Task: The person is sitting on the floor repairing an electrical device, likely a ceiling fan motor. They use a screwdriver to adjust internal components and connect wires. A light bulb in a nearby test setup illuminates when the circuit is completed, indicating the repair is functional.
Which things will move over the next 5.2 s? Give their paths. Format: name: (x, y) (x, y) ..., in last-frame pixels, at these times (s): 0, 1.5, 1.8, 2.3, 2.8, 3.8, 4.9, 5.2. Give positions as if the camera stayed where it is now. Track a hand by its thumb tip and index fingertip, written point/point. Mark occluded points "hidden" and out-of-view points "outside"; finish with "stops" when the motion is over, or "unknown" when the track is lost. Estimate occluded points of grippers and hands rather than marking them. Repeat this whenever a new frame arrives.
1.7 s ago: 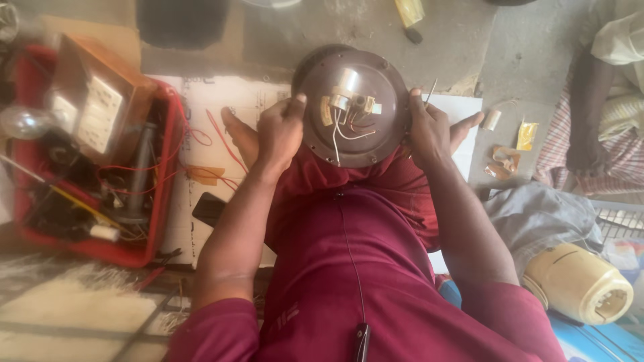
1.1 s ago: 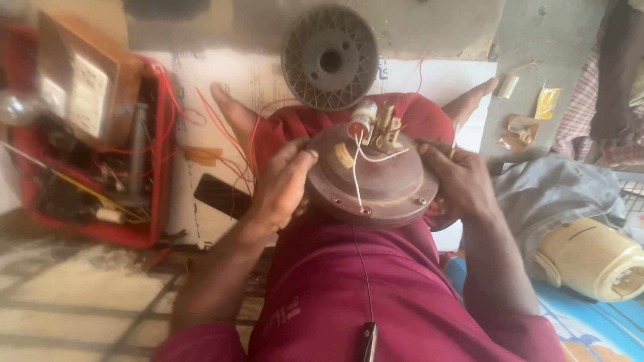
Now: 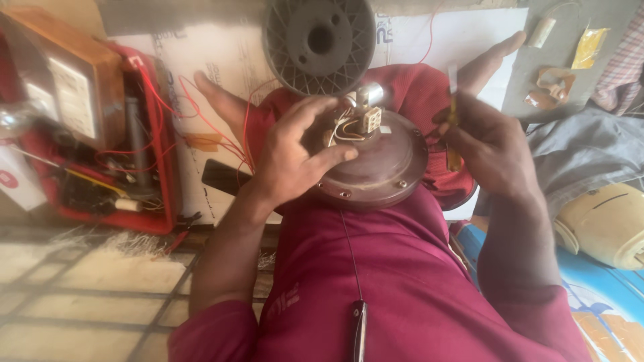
small yellow-handled screwdriver: (453, 119) (421, 124) (417, 121) (419, 112) (421, 113) (412, 126) (409, 133) (406, 134)
left hand: (357, 153)/(336, 96) (382, 124)/(370, 109) (386, 126)/(371, 110) (387, 124)/(368, 104) (386, 128)/(369, 104) (363, 133)/(358, 133) (360, 135)/(350, 140) (359, 133)/(345, 139)
right hand: (441, 126)/(437, 112) (427, 131)/(431, 114) (437, 123)/(437, 119) (441, 113)/(439, 105) (436, 115)/(439, 101) (430, 130)/(428, 122) (425, 137)/(426, 132) (421, 138)/(423, 133)

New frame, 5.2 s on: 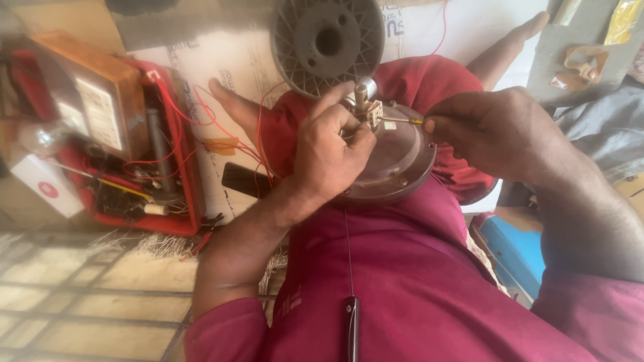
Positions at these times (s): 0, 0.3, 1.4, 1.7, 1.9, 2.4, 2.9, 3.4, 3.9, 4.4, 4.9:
small yellow-handled screwdriver: (417, 122) (420, 124) (433, 127) (426, 124) (430, 122) (431, 121) (429, 123) (431, 124) (427, 123) (430, 126) (437, 126)
left hand: (367, 124)/(352, 131) (371, 130)/(362, 130) (379, 122)/(369, 125) (382, 121)/(371, 125) (385, 120)/(374, 124) (387, 117)/(374, 122) (388, 116)/(375, 121) (389, 118)/(378, 122) (388, 113)/(378, 116) (387, 116)/(375, 121) (383, 112)/(372, 119)
right hand: (432, 126)/(436, 120) (432, 134)/(429, 120) (431, 135)/(432, 113) (439, 127)/(436, 115) (444, 126)/(443, 108) (438, 121)/(442, 110) (435, 127)/(437, 113) (441, 133)/(441, 117) (441, 131)/(437, 117) (437, 133)/(437, 117) (429, 147)/(421, 115)

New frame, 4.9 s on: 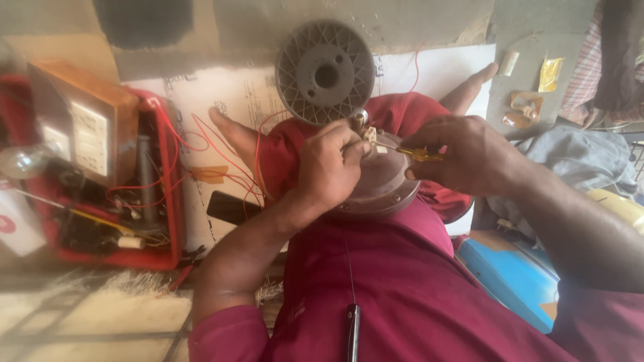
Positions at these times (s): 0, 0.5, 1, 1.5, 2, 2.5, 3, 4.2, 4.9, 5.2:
brown ceiling fan motor: (374, 173) (377, 174) (371, 173) (370, 175) (374, 173) (372, 172) (382, 155) (372, 119) (373, 118) (373, 113)
small yellow-handled screwdriver: (415, 153) (404, 151) (440, 141) (402, 149) (416, 133) (405, 132) hidden (412, 63) (413, 51) (412, 42)
left hand: (368, 142)/(358, 147) (367, 145)/(357, 149) (351, 144)/(357, 140) (360, 162)/(356, 135) (366, 156)/(362, 134) (365, 138)/(366, 129) (382, 100)/(373, 100) (393, 89)/(381, 81) (388, 80)/(386, 80) (390, 83)/(382, 81)
right hand: (409, 170)/(400, 143) (411, 159)/(407, 147) (425, 155)/(426, 136) (386, 161)/(388, 159) (395, 145)/(399, 144) (386, 142)/(393, 142) (396, 117)/(391, 106) (416, 38)/(387, 44) (395, 77)/(391, 64) (401, 65)/(394, 59)

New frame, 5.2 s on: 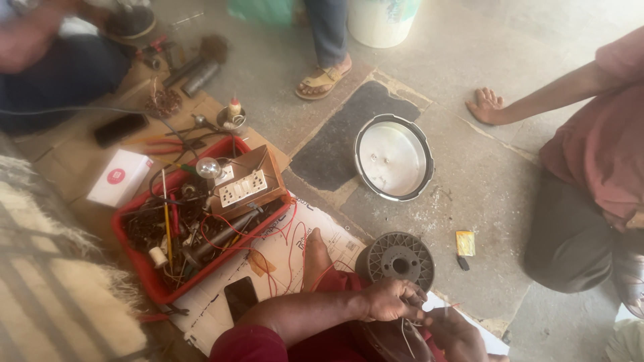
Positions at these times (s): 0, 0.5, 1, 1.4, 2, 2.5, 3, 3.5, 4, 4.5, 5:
brown ceiling fan motor: (396, 338) (398, 347) (389, 361) outside outside outside outside outside outside outside outside
small yellow-handled screwdriver: (446, 314) (448, 334) outside outside outside outside outside outside outside outside outside
left hand: (427, 322)/(421, 317) (423, 316)/(431, 310) (389, 304)/(394, 303) (386, 323)/(383, 322) (401, 318)/(394, 305) (396, 321)/(381, 315) (403, 327)/(394, 326) (398, 319)/(398, 320) (399, 326)/(395, 317) (407, 344)/(406, 337) (405, 337)/(410, 321)
right hand: (431, 321)/(427, 315) (418, 338)/(414, 333) outside/(424, 358) outside outside outside outside outside/(419, 356) (422, 359)/(418, 349) (414, 355)/(423, 360) outside/(411, 340)

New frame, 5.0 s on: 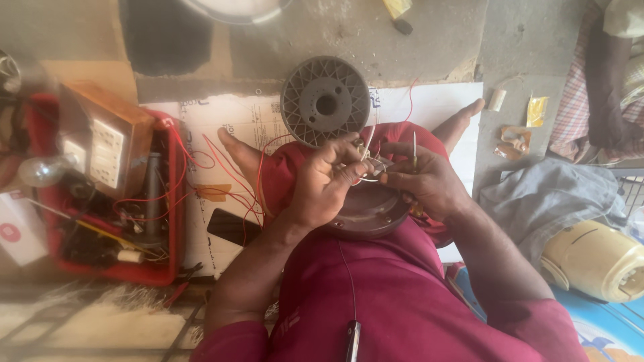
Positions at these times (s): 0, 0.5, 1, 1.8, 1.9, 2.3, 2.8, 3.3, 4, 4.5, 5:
brown ceiling fan motor: (364, 199) (368, 204) (367, 205) (365, 202) (367, 202) (374, 199) (376, 202) (379, 202) (383, 201) stops
small yellow-handled screwdriver: (414, 161) (413, 160) (408, 180) (402, 173) (405, 173) (425, 173) (425, 175) (429, 166) (431, 162) (435, 182) (440, 183)
left hand: (365, 167)/(363, 146) (375, 166)/(379, 150) (364, 169)/(365, 159) (370, 158)/(371, 156) (374, 161)/(375, 159) (383, 184)/(384, 180) (387, 190)/(384, 177) (383, 186)/(384, 178) (380, 181)/(388, 175) (386, 179)/(390, 169) (388, 176)/(385, 171)
right hand: (385, 178)/(380, 150) (386, 173)/(381, 165) (383, 181)/(379, 170) (381, 166)/(382, 155) (381, 168)/(384, 157) (401, 185)/(396, 187) (402, 188)/(396, 191) (406, 175)/(398, 180) (404, 178)/(400, 178) (401, 183)/(402, 168) (422, 160)/(410, 171)

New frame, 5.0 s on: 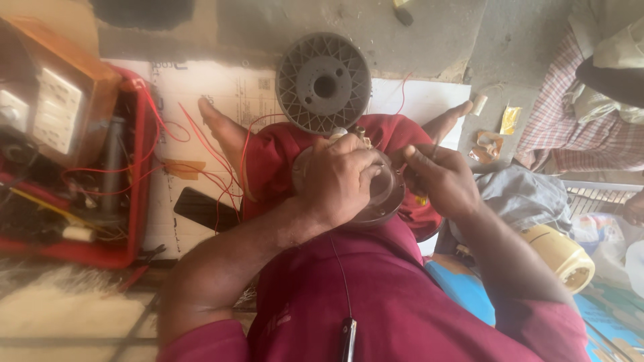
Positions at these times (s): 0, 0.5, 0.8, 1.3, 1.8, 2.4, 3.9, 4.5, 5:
brown ceiling fan motor: (370, 189) (369, 188) (374, 184) (371, 160) (372, 154) (373, 150) hidden hidden (375, 162)
small yellow-handled screwdriver: (425, 179) (424, 167) (423, 146) (420, 117) (418, 91) (420, 83) (419, 78) (412, 83) hidden
left hand: (379, 168)/(377, 162) (373, 162)/(373, 159) (375, 161)/(372, 152) (376, 124)/(377, 119) (388, 120)/(387, 109) (392, 113)/(389, 103) (383, 107)/(381, 103) (380, 121)/(387, 115) (376, 128)/(376, 119)
right hand: (410, 155)/(396, 165) (388, 166)/(389, 155) (392, 136)/(388, 140) (402, 99)/(399, 114) (394, 95)/(381, 85) (395, 82)/(384, 75) (380, 87)/(372, 90) (382, 90)/(372, 85) (394, 115)/(387, 118)

